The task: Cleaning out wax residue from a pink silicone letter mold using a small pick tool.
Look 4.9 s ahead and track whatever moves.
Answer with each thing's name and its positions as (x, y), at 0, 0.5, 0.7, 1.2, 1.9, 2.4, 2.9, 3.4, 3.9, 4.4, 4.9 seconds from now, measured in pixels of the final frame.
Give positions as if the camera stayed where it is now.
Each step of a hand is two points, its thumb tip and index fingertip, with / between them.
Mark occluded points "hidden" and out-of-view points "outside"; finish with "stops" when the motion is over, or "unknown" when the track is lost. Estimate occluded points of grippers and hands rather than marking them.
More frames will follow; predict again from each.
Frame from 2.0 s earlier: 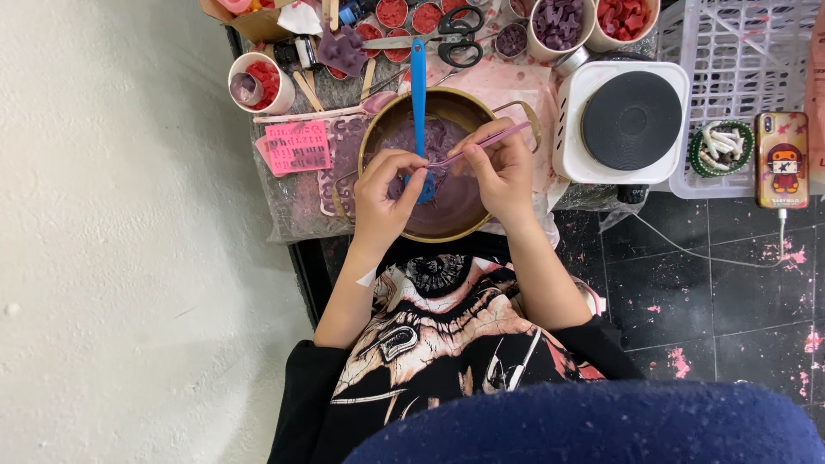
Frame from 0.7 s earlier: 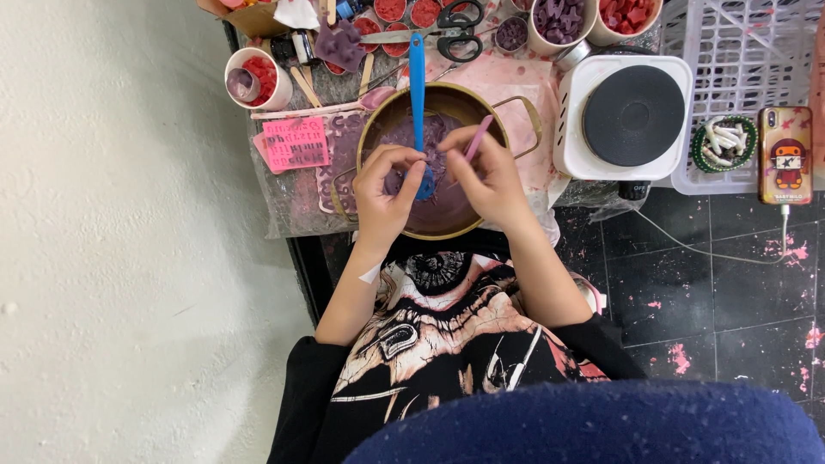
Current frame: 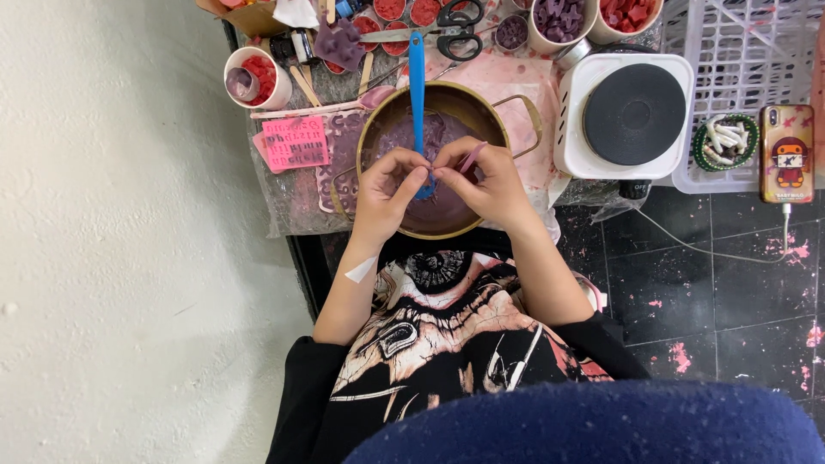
pink silicone letter mold: (295, 142) (295, 142) (295, 142) (293, 151) (386, 164) (422, 169) (425, 172) (418, 173) (419, 180) stops
pink pick tool: (472, 157) (483, 150) (535, 77) (558, 17) (462, 184) (463, 211) (478, 196) (514, 169) (495, 183) (507, 174) (497, 182)
left hand: (422, 172)/(425, 168) (418, 170)/(413, 164) (314, 144)/(312, 151) (293, 159)/(266, 144) (363, 173)/(359, 154) (399, 180)/(403, 168) (402, 181)/(404, 171) (386, 175)/(385, 164) (383, 175)/(384, 165) (380, 175)/(381, 163) (376, 174)/(378, 163)
right hand: (438, 173)/(442, 164) (446, 162)/(448, 151) (504, 83)/(514, 74) (525, 40)/(537, 34) (447, 186)/(447, 178) (439, 194)/(431, 198) (449, 183)/(446, 189) (493, 154)/(494, 149) (463, 160)/(464, 161) (482, 151)/(478, 152) (470, 158)/(466, 160)

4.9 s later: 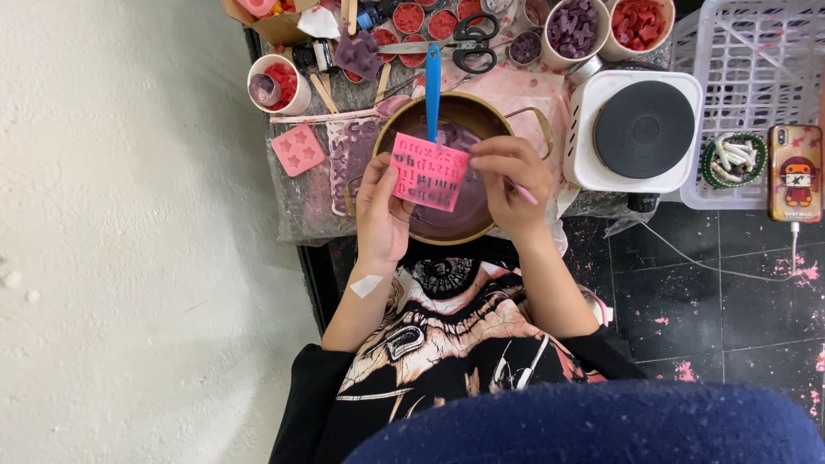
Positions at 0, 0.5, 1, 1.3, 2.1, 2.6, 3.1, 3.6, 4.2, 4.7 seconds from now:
pink silicone letter mold: (428, 173) (431, 173) (436, 177) (436, 176) (436, 179) (436, 178) (341, 153) stops
pink pick tool: (508, 180) (502, 178) (494, 189) (490, 200) (486, 194) (492, 187) (520, 155) (517, 165) (501, 173) (485, 167)
left hand: (389, 171)/(391, 161) (394, 174)/(396, 163) (409, 178)/(410, 169) (411, 180)/(417, 170) (416, 183)/(424, 170) (419, 183)/(423, 167) (311, 159)/(306, 147) (321, 156)/(301, 143) (432, 173)/(434, 163) (438, 175)/(435, 167)
right hand: (482, 157)/(478, 158) (479, 167)/(482, 163) (462, 181)/(468, 178) (453, 186)/(454, 184) (464, 178)/(465, 177) (470, 174)/(470, 171) (510, 145)/(509, 141) (492, 151)/(496, 143) (479, 166)/(482, 157) (449, 174)/(446, 165)

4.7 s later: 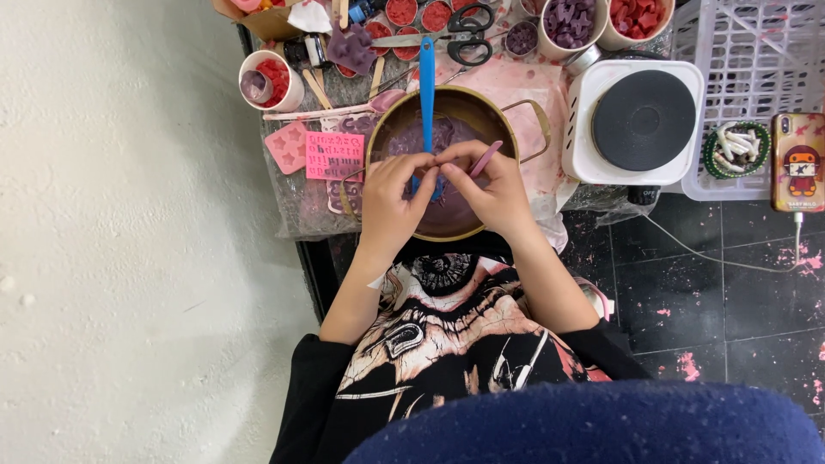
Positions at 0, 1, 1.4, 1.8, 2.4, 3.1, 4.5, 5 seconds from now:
pink silicone letter mold: (335, 156) (335, 156) (335, 156) (338, 158) (342, 158) (359, 149) (423, 159) (428, 166)
pink pick tool: (483, 160) (473, 173) (579, 77) (565, 25) (515, 154) (472, 180) (479, 175) (483, 173)
left hand: (435, 170)/(431, 162) (432, 171)/(430, 167) (337, 140)/(328, 133) (330, 161)/(294, 151) (332, 166)/(310, 142) (340, 165)/(327, 144) (405, 176)/(400, 167) (409, 178)/(404, 167)
right hand: (447, 168)/(444, 159) (443, 172)/(437, 155) (550, 50)/(559, 44) (553, 17)/(564, 17) (529, 118)/(496, 123) (440, 176)/(446, 170) (447, 168)/(452, 169) (449, 164)/(456, 165)

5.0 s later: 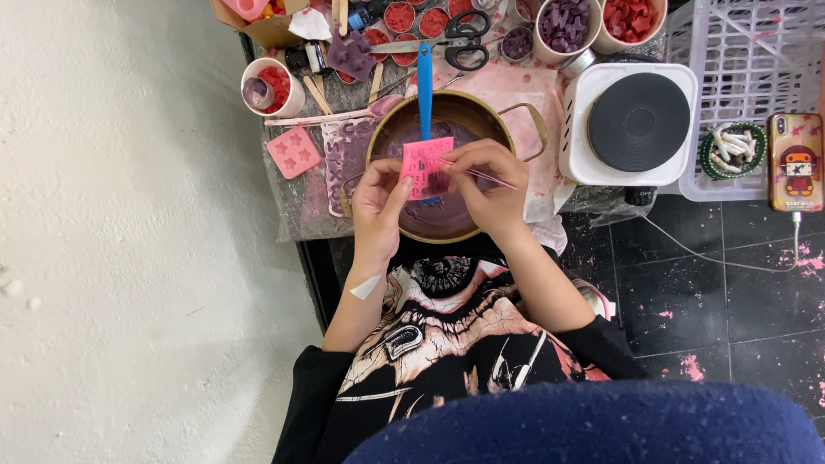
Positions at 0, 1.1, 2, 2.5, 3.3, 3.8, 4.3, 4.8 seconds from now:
pink silicone letter mold: (428, 168) (421, 164) (422, 165) (420, 164) (425, 169) (417, 164) (419, 173) (420, 183)
right hand: (449, 166)/(455, 167) (461, 164)/(466, 167) (445, 171)/(455, 172) (454, 169)/(459, 170) (450, 168)/(454, 172) (469, 159)/(457, 146) (443, 173)/(435, 161) (434, 186)/(438, 170)

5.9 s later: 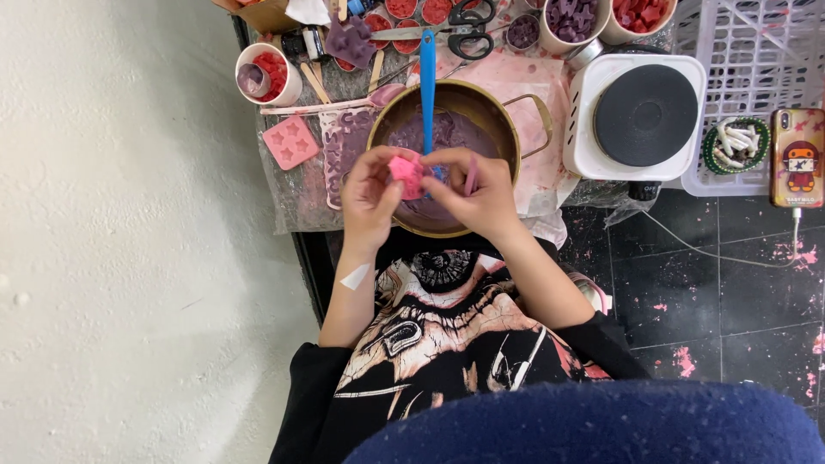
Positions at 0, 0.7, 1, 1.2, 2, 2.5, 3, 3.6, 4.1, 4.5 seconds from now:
pink silicone letter mold: (406, 174) (417, 173) (404, 164) (401, 164) (419, 165) (398, 150) (407, 157) stops
pink pick tool: (470, 177) (466, 176) (509, 146) (492, 147) (487, 137) (497, 153) (476, 175) (482, 166) (483, 177) (488, 169)
left hand: (402, 178)/(395, 152) (416, 179)/(409, 151) (388, 173)/(376, 141) (381, 173)/(367, 140) (404, 178)/(408, 153) (395, 156)/(405, 118) (410, 163)/(403, 133) stops
right hand: (426, 182)/(429, 162) (429, 177)/(439, 170) (464, 144)/(469, 135) (451, 153)/(454, 144) (455, 147)/(440, 148) (488, 135)/(466, 140) (436, 169)/(442, 161) (448, 163)/(453, 155) (448, 164)/(449, 164) (454, 158)/(457, 154)

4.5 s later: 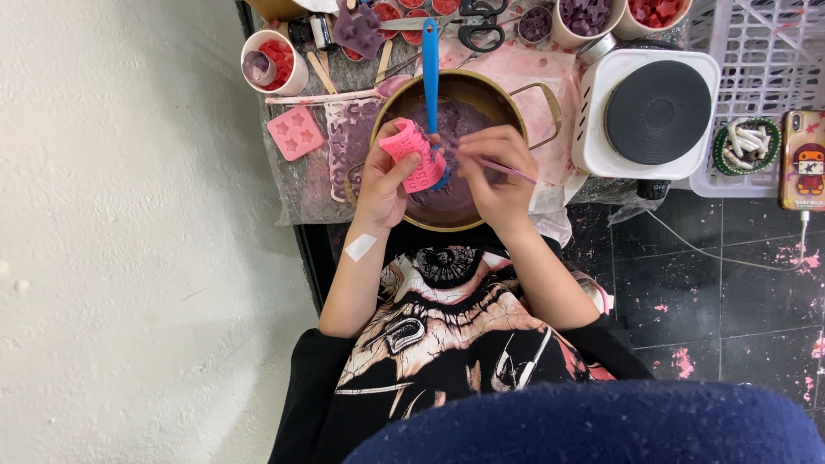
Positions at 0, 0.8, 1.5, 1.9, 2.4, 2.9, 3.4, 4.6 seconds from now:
pink pick tool: (495, 165) (496, 156) (494, 156) (499, 154) (509, 148) (497, 155) (497, 152) (487, 168)
left hand: (417, 157)/(409, 122) (426, 166)/(427, 130) (420, 163)/(421, 129) (419, 162)/(426, 128) (413, 159)/(425, 128) (419, 162)/(423, 126) (413, 159)/(419, 129) (400, 142)/(434, 131)
right hand: (461, 153)/(464, 149) (468, 150)/(470, 148) (464, 153)/(468, 143) (471, 147)/(473, 147) (478, 142)/(483, 139) (467, 149)/(471, 144) (466, 151)/(474, 136) (456, 152)/(452, 150)

